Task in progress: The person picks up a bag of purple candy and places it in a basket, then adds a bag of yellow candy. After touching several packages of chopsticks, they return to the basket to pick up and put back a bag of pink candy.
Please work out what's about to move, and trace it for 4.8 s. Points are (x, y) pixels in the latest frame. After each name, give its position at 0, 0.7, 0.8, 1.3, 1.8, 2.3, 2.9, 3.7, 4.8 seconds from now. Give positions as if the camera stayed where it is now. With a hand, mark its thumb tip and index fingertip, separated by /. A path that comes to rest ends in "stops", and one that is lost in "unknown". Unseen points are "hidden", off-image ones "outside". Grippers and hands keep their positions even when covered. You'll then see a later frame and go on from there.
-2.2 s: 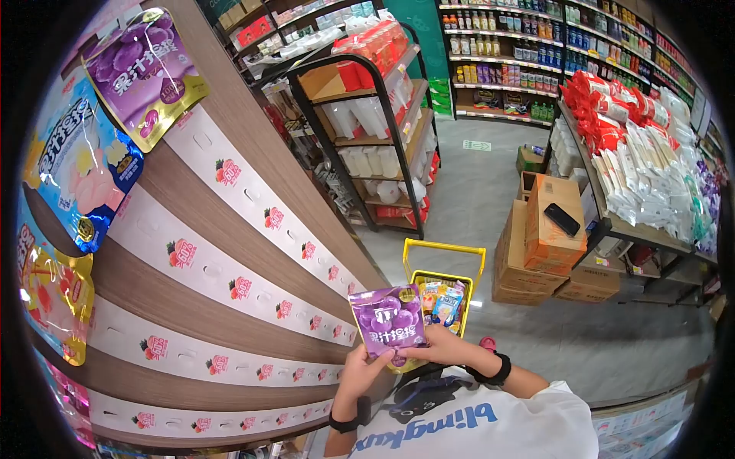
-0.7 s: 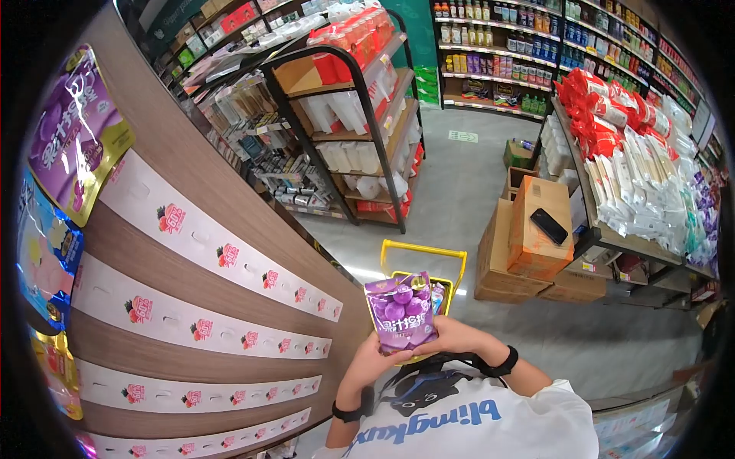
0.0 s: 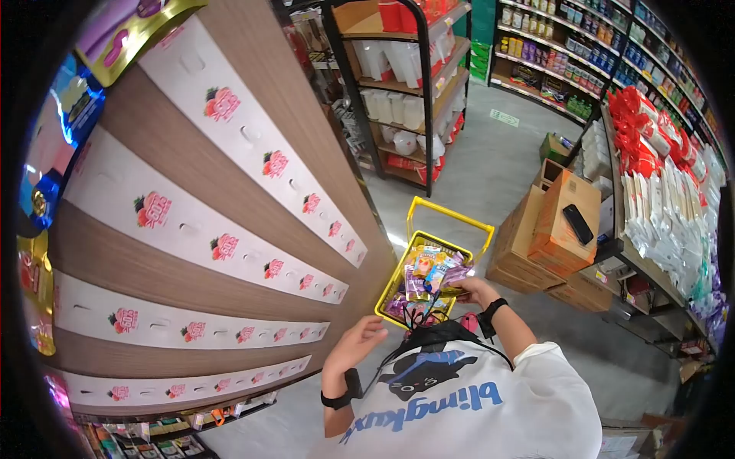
purple grape candy pouch: (456, 274) (415, 276) stops
purple grape candy pouch: (129, 29) (129, 29) (129, 29) (129, 29) hidden outside (387, 276) (437, 318) (408, 328)
left hand: (385, 334)/(380, 319) (362, 324)/(363, 307) (354, 321)/(352, 295) (172, 198)/(81, 148) (150, 98)/(83, 78) (118, 144)/(67, 103) (400, 308)/(396, 297) (427, 315)/(426, 307) (414, 332)/(394, 310)
right hand: (450, 282)/(450, 284) (447, 250)/(446, 251) (437, 228)/(436, 227) (250, 30)/(251, 26) (135, 8)/(146, 22) unknown

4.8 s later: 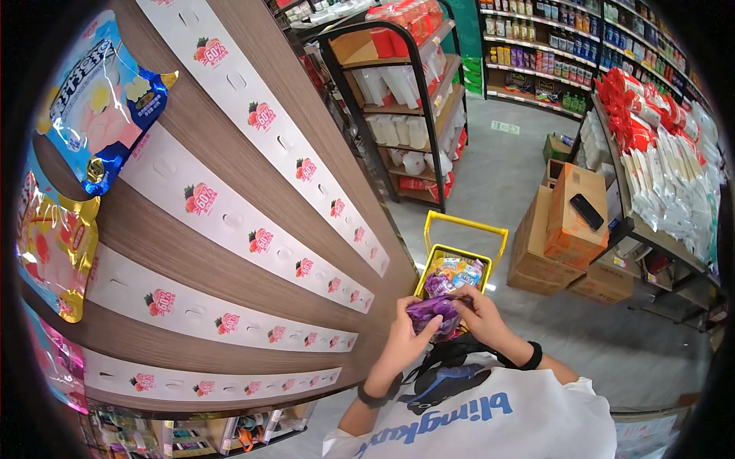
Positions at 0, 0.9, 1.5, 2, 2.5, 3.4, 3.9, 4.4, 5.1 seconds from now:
purple grape candy pouch: (433, 314) (429, 317) (452, 302) (486, 254) (498, 221) (475, 233) (471, 235) (482, 243) (473, 254)
left hand: (439, 317)/(418, 299) (420, 313)/(419, 307) (443, 304)/(442, 297) (475, 288)/(466, 273) (494, 255)/(482, 244) (452, 245)/(449, 243) (447, 248)/(445, 248) (455, 248)/(455, 249) (450, 263)/(449, 264)
right hand: (453, 306)/(449, 299) (438, 318)/(439, 307) (461, 303)/(462, 293) (510, 233)/(504, 226) (518, 191)/(512, 188) (501, 214)/(499, 211) (497, 218)/(492, 215) (507, 237)/(499, 230) (498, 247)/(492, 241)

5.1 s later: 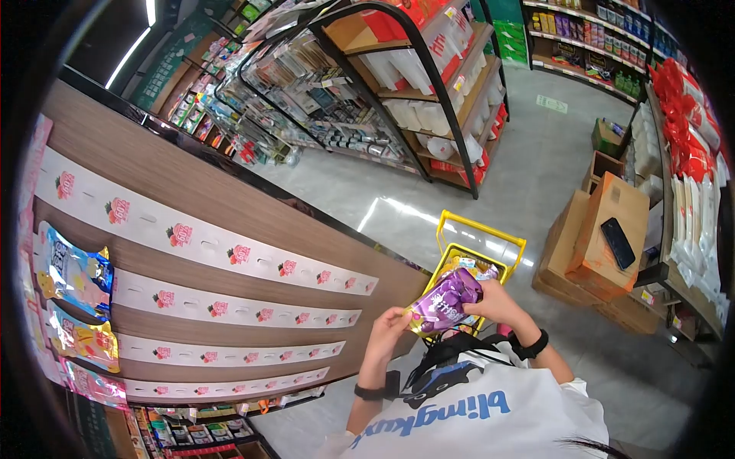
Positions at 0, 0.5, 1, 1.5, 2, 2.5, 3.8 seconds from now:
purple grape candy pouch: (444, 302) (437, 309) (445, 304) (473, 295) (440, 303) stops
blue candy pouch: (76, 273) (76, 273) (76, 273) (76, 273) (76, 273) (76, 273) (287, 344)
left hand: (409, 315)/(411, 313) (398, 319)/(400, 315) (388, 319)/(393, 312) (350, 338)/(356, 332) (328, 340)/(336, 333) (161, 359)/(136, 334) (297, 367)/(302, 359)
right hand: (466, 308)/(464, 296) (465, 305)/(468, 308) (470, 306)/(470, 307) (475, 299)/(477, 301) (480, 261)/(481, 256) (165, 293)/(169, 280) (288, 366)/(280, 342)

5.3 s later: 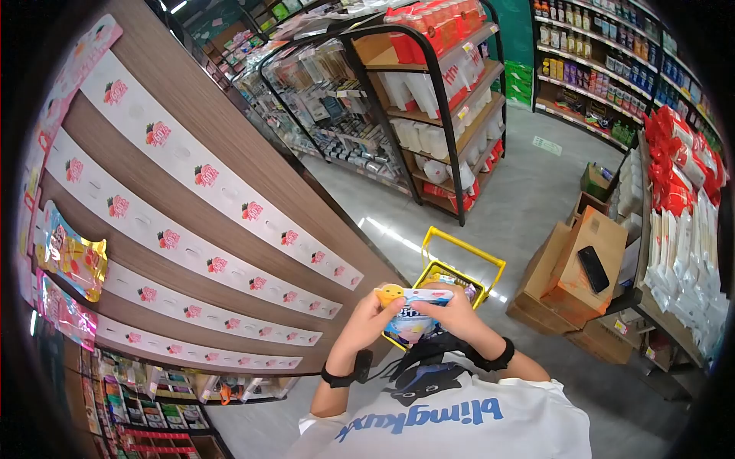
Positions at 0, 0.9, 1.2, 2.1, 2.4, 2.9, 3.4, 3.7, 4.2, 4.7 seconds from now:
blue candy pouch: (410, 312) (433, 283) (426, 289) (436, 290) (446, 293) (454, 294) (451, 295) (450, 301) (440, 298) (434, 279)
left hand: (402, 302)/(403, 296) (436, 310)/(430, 297) (429, 313)/(423, 302) (441, 317)/(436, 309) (447, 318)/(443, 312) (454, 314)/(448, 307) (452, 311)/(446, 303) (444, 314)/(437, 307) (436, 304)/(434, 301) (428, 308)/(429, 305)
right hand: (415, 307)/(414, 299) (439, 325)/(431, 307) (438, 326)/(431, 310) (454, 313)/(447, 304) (458, 316)/(451, 307) (464, 313)/(457, 304) (464, 305)/(457, 301) (460, 313)/(451, 301) (453, 312)/(445, 303) (449, 293)/(444, 293)

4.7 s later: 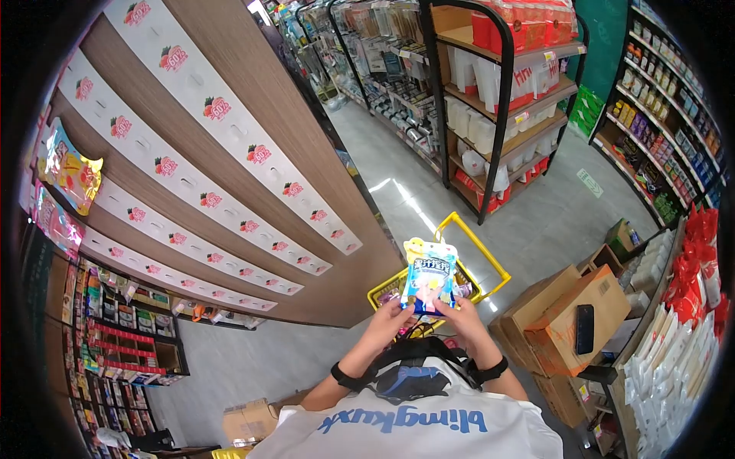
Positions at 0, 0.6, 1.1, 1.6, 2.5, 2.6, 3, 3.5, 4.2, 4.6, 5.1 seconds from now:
blue candy pouch: (430, 277) (449, 284) (439, 302) (439, 302) hidden hidden hidden hidden hidden hidden hidden
yellow and light blue candy pouch: (69, 169) (69, 169) (69, 169) (69, 169) (69, 169) (69, 169) (68, 166) (57, 155) (223, 351) (214, 380) (230, 379)
left hand: (410, 308)/(413, 304) (390, 316)/(396, 315) (376, 308)/(383, 307) (320, 285)/(329, 279) (89, 269)/(77, 265) (87, 263)/(76, 259) (92, 262)/(76, 255) (129, 283)/(109, 263) (232, 358)/(240, 346) (227, 393)/(231, 378) (236, 381)/(244, 372)
right hand: (437, 301)/(433, 298) (447, 299)/(445, 302) (462, 319)/(463, 320) (442, 292)/(442, 291) (123, 205)/(123, 189) (112, 199)/(117, 180) (86, 173)/(94, 177) (84, 172)/(88, 159) (272, 349)/(273, 336) (267, 368)/(264, 359) (272, 370)/(268, 361)

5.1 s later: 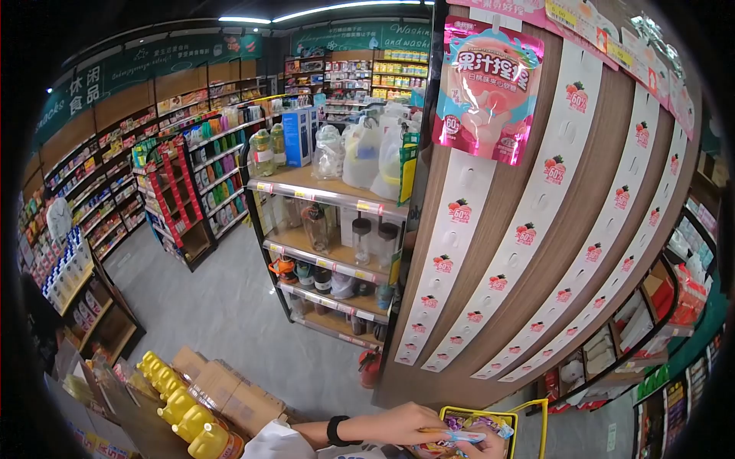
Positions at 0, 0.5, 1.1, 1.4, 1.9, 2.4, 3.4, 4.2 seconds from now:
yellow and light blue candy pouch: (457, 438) (451, 435) (467, 433) (475, 424) (466, 413) (464, 411) (483, 403) (498, 384)
left hand: (442, 440)/(444, 433) (438, 436)/(441, 427) (448, 431)/(449, 422) (448, 449)/(458, 427) (438, 436)/(439, 420) (431, 434)/(436, 417) (450, 425)/(442, 413) (468, 403)/(467, 398)
right hand: (458, 443)/(461, 433) (455, 441)/(456, 435) (449, 450)/(456, 434) (453, 446)/(455, 435) (433, 443)/(440, 428) (433, 443)/(442, 427) (446, 429)/(454, 417) (471, 408)/(473, 397)

